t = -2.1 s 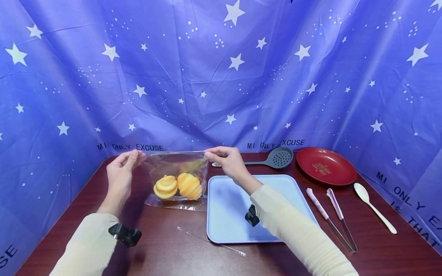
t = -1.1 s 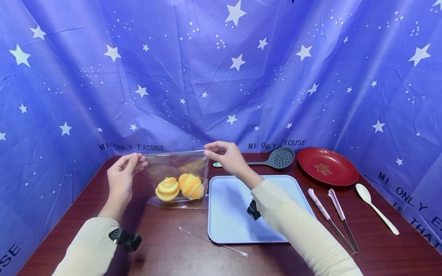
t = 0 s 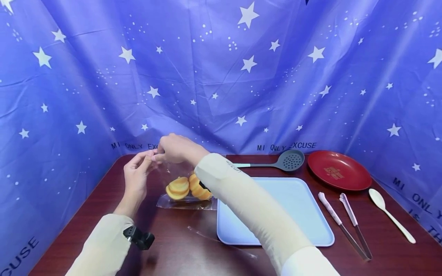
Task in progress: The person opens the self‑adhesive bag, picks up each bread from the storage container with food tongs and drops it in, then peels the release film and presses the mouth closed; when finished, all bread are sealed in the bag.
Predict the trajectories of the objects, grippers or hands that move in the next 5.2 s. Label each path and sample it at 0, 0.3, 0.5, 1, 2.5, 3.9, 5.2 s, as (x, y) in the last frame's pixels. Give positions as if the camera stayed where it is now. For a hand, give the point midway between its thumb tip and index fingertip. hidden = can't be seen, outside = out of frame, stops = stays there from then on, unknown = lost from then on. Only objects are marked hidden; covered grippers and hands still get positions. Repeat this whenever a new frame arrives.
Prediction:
right hand: (160, 163) (164, 164) (164, 163) (176, 164) (206, 164) (216, 164) (217, 159)

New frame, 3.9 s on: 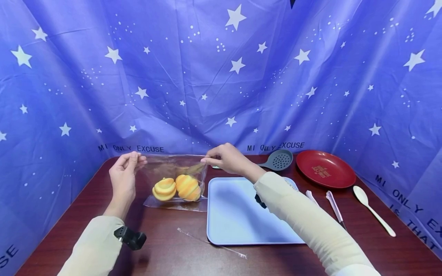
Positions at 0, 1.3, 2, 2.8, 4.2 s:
clear plastic bag containing two bread rolls: (175, 182) (178, 182) (170, 189) (169, 201) (170, 204)
left hand: (139, 153) (145, 157) (132, 159) (143, 165) (149, 178)
right hand: (206, 165) (206, 160) (202, 165) (199, 168) (201, 182)

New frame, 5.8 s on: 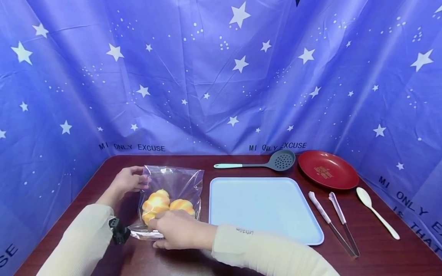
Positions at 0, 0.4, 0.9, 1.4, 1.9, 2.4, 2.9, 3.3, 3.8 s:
left hand: (146, 174) (147, 173) (147, 177) (149, 176) (148, 179) (148, 186) (147, 188) (144, 182) (149, 164)
right hand: (155, 243) (155, 248) (155, 250) (166, 232) (201, 191) (199, 196) (200, 197) (205, 191) (233, 175)

